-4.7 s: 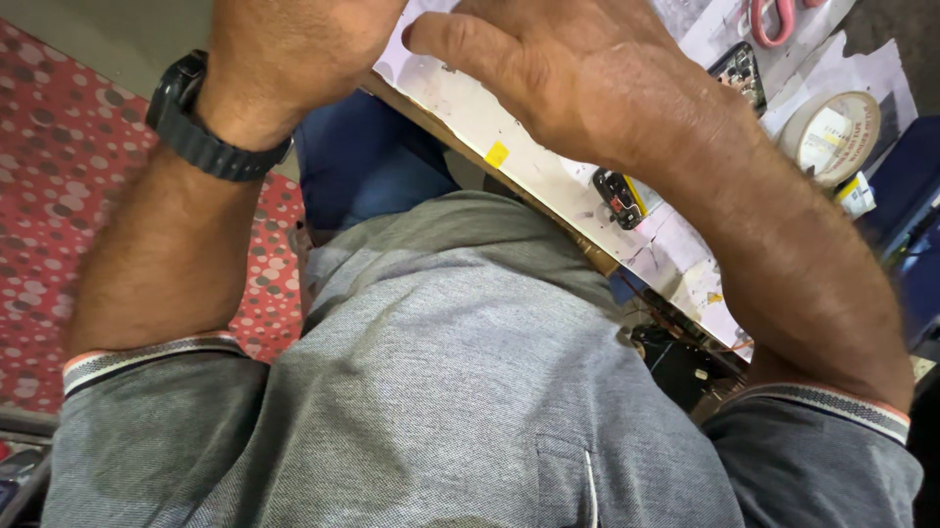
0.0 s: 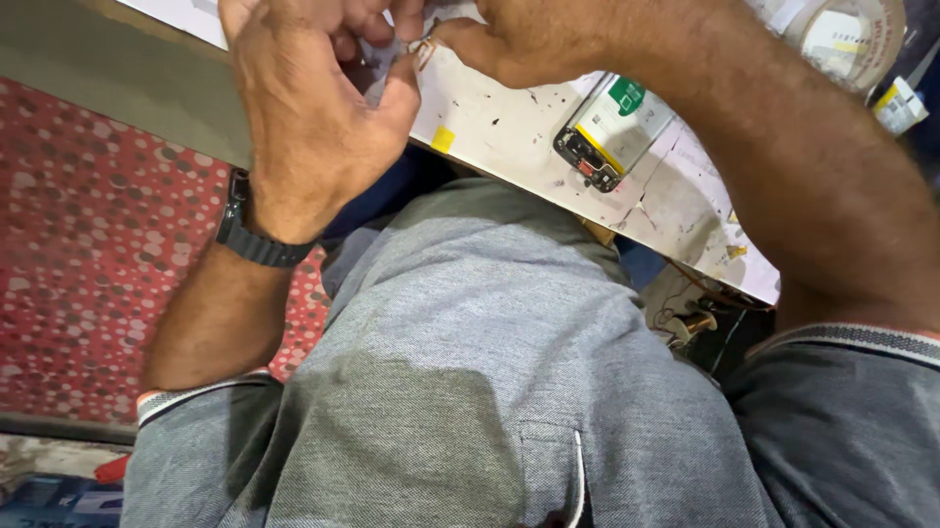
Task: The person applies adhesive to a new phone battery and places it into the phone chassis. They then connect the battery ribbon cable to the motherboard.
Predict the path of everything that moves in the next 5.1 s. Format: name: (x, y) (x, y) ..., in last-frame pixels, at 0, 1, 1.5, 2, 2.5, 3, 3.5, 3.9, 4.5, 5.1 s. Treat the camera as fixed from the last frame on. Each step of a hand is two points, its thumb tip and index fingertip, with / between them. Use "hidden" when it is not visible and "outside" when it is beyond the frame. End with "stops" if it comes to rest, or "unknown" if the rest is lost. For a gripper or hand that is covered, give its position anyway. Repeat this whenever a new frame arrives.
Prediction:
small orange ribbon cable with blue strip: (421, 48) (414, 26) (412, 25) (420, 29) (419, 25) (420, 27) (420, 32) (421, 36) stops
left hand: (397, 62)/(357, 21) (383, 43)/(355, 27) (377, 44)/outside (381, 52)/outside (380, 43)/outside (374, 46)/outside (374, 48)/outside (375, 52)/outside (377, 55)/outside (381, 58)/(369, 6)
right hand: (444, 50)/(438, 23) (489, 40)/(498, 7) (465, 23)/outside (444, 42)/(432, 13) unknown

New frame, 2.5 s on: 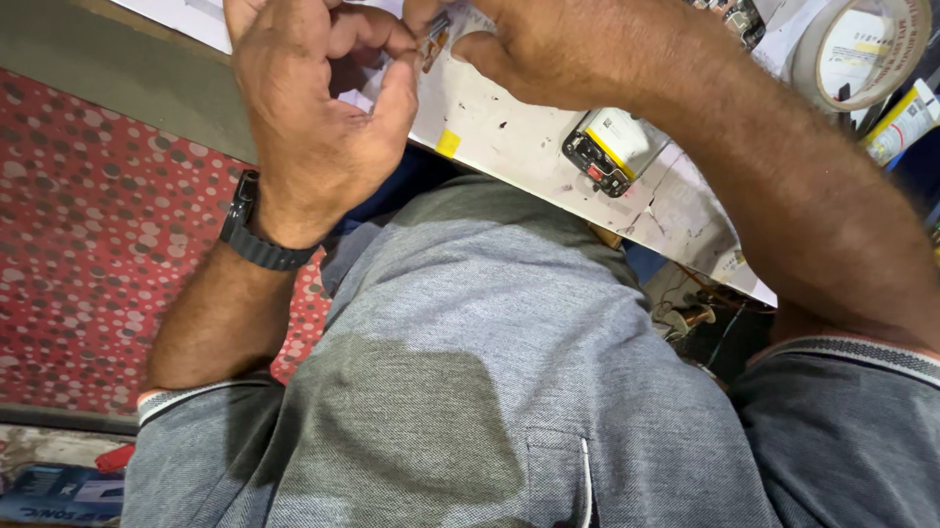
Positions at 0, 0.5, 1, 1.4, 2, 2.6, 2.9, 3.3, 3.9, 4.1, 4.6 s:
small orange ribbon cable with blue strip: (433, 43) (433, 43) (433, 47) (434, 51) (435, 55) (437, 57) (441, 58) (443, 55) (445, 61) (453, 70) (538, 118)
left hand: (394, 59)/outside (388, 62)/outside (387, 64)/outside (388, 68)/(371, 12) (390, 71)/outside (395, 74)/(385, 25) (404, 71)/(383, 30) (405, 66)/(381, 31) (418, 74)/(386, 35) (416, 63)/(410, 42) (503, 89)/(511, 27)

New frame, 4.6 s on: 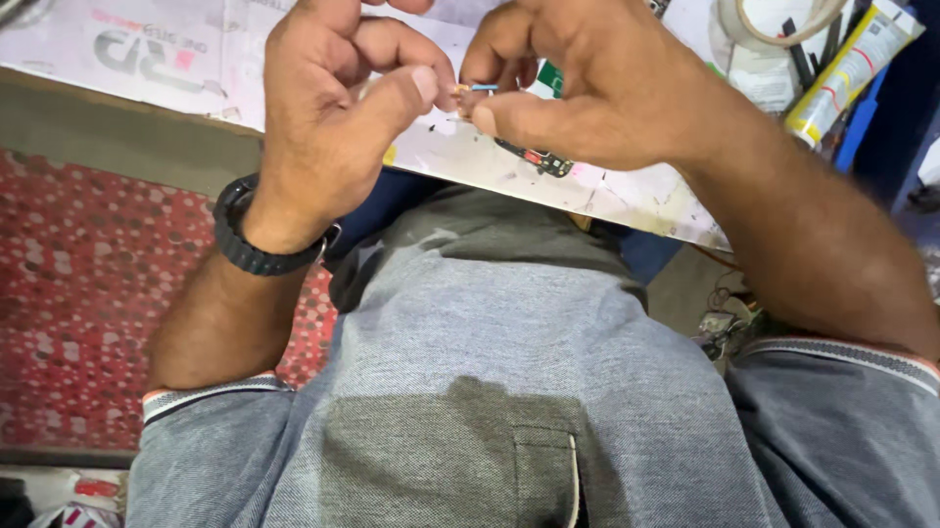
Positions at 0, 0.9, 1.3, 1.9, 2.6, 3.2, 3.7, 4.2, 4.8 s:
opened phone chassis with battery: (551, 81) (551, 81) (551, 81) (551, 81) (551, 81) (551, 81) (551, 81) (551, 81) (526, 81)
small orange ribbon cable with blue strip: (466, 97) (545, 65) (542, 87) (548, 83) (518, 72) (541, 71) (545, 79) (559, 150) (531, 104)
left hand: (421, 74)/(416, 13) (509, 55)/outside (494, 71)/(478, 24) (482, 102)/(473, 61) (472, 127)/(454, 62) (487, 131)/(468, 71) (489, 121)/(467, 50) (516, 151)/(494, 46) (493, 60)/(482, 57)
right hand: (485, 119)/(469, 76) (605, 98)/(583, 43) (602, 114)/(613, 49) (570, 130)/(583, 63) (620, 73)/(638, 19) (568, 83)/(584, 21) (569, 95)/(609, 22) (576, 168)/(605, 113) (541, 114)/(569, 60)

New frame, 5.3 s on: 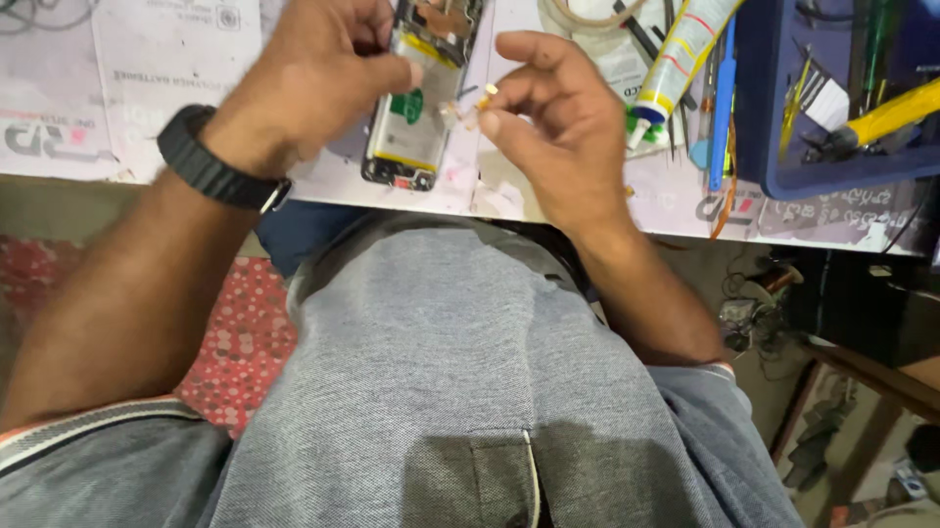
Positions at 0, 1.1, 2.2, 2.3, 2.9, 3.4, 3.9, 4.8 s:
opened phone chassis with battery: (421, 85) (460, 48) (459, 35) (457, 34) (463, 34) (460, 47) (465, 48) (472, 54)
small orange ribbon cable with blue strip: (470, 101) (466, 74) (479, 49) (487, 49) (459, 47) (451, 47) (451, 49) (449, 55)
left hand: (418, 73)/(409, 61) (427, 62)/(455, 2) (415, 44)/outside (413, 44)/outside (414, 28)/(454, 13) (415, 36)/outside (419, 39)/(465, 23) (429, 55)/(462, 34)
right hand: (486, 119)/(503, 48) (494, 85)/(492, 60) (497, 66)/(502, 28) (499, 62)/(505, 26) (475, 52)/outside (469, 53)/outside (470, 52)/outside (464, 64)/outside

